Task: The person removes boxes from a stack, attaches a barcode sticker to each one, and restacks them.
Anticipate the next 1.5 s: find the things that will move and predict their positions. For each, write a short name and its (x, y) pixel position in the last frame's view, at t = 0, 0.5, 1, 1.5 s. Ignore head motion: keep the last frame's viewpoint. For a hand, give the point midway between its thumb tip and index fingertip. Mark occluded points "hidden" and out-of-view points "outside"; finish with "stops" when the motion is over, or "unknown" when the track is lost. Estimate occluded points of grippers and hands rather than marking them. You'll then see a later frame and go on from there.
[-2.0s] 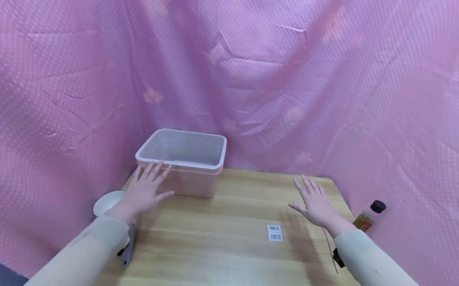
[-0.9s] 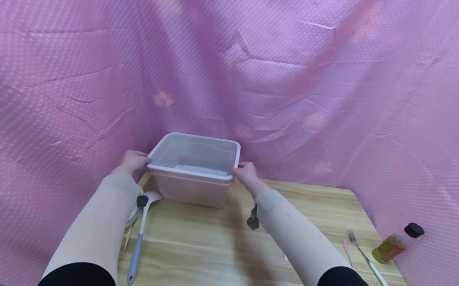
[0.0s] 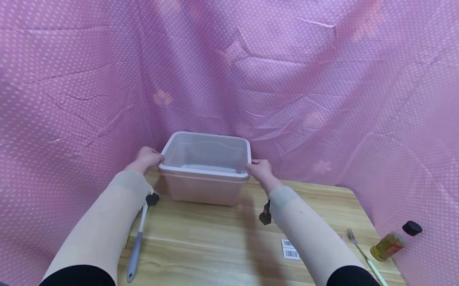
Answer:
white plastic box: (206, 156) (206, 156) (207, 152) (209, 144)
left hand: (158, 160) (158, 162) (159, 154) (156, 139)
right hand: (244, 165) (245, 164) (247, 158) (252, 142)

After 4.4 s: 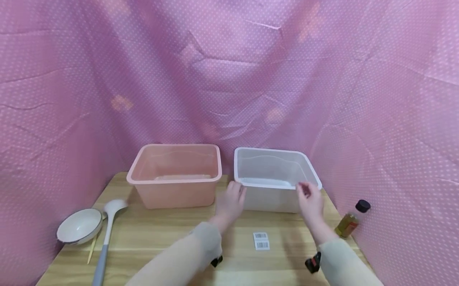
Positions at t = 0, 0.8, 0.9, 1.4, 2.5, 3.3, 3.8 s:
barcode sticker: (260, 236) (260, 236) (257, 236) (249, 226) (241, 234) (248, 226) (244, 225)
barcode sticker: (262, 245) (262, 245) (258, 245) (250, 236) (241, 242) (233, 242) (231, 243)
blue sticker backing sheet: (261, 241) (261, 241) (257, 241) (249, 231) (241, 239) (234, 238) (232, 239)
left hand: (240, 188) (245, 239) (245, 238) (242, 232) (237, 235) (223, 235) (223, 223)
right hand: (294, 185) (262, 238) (261, 237) (254, 227) (239, 232) (249, 224) (246, 223)

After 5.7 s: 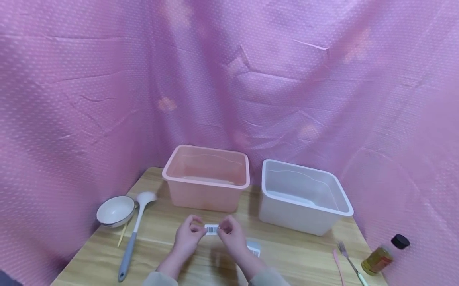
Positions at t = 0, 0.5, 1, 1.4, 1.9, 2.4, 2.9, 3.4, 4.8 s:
barcode sticker: (212, 230) (206, 204) (205, 196) stops
barcode sticker: (255, 253) (255, 253) (255, 253) (255, 253) (255, 253) (255, 253) (255, 253) (255, 253) (252, 239)
blue sticker backing sheet: (254, 249) (254, 249) (254, 249) (254, 249) (254, 249) (254, 249) (254, 249) (254, 249) (252, 234)
left hand: (202, 226) (199, 209) (200, 200) (199, 200) (199, 200) (201, 202) (209, 222) (236, 242) (248, 237)
right hand: (215, 227) (205, 213) (203, 203) (204, 204) (204, 203) (203, 206) (214, 216) (264, 244) (248, 239)

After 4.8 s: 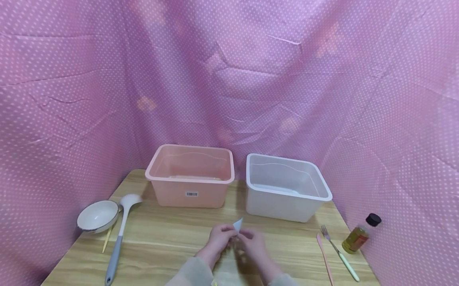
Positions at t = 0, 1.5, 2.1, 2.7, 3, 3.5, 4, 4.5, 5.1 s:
barcode sticker: (237, 232) (249, 240) (247, 238) (246, 232) (245, 231) (246, 228) (246, 229) (252, 233) (277, 224)
blue sticker backing sheet: (237, 226) (233, 237) stops
left hand: (235, 230) (224, 236) (222, 230) (244, 235) (242, 233) (239, 225) (237, 227) (243, 227) (270, 225)
right hand: (234, 232) (252, 241) (251, 238) (246, 231) (245, 229) (241, 234) (246, 234) (254, 234) (279, 226)

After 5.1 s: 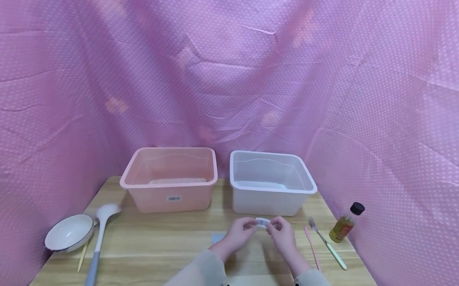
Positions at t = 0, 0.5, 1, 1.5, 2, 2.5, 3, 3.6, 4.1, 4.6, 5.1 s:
barcode sticker: (263, 222) (271, 207) stops
left hand: (254, 224) (266, 213) (265, 208) (265, 208) (264, 209) (264, 211) (264, 210) (264, 211) (264, 211) (265, 210) (246, 209)
right hand: (264, 224) (273, 208) (272, 204) (271, 203) (270, 204) (270, 204) (270, 205) (272, 204) (271, 205) (269, 207) (287, 211)

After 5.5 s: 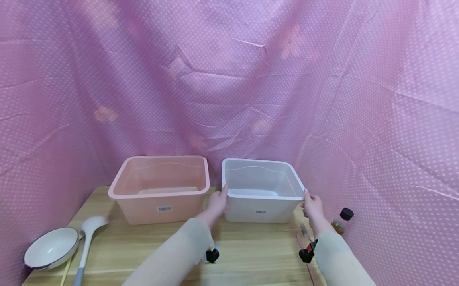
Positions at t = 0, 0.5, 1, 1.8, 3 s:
white plastic box: (261, 190) (267, 190) (247, 156) (158, 153) (160, 172)
barcode sticker: (260, 212) (265, 214) (245, 183) (156, 179) hidden
left hand: (223, 192) (225, 194) (195, 160) (93, 158) (103, 189)
right hand: (302, 194) (306, 192) (293, 160) (205, 155) (201, 183)

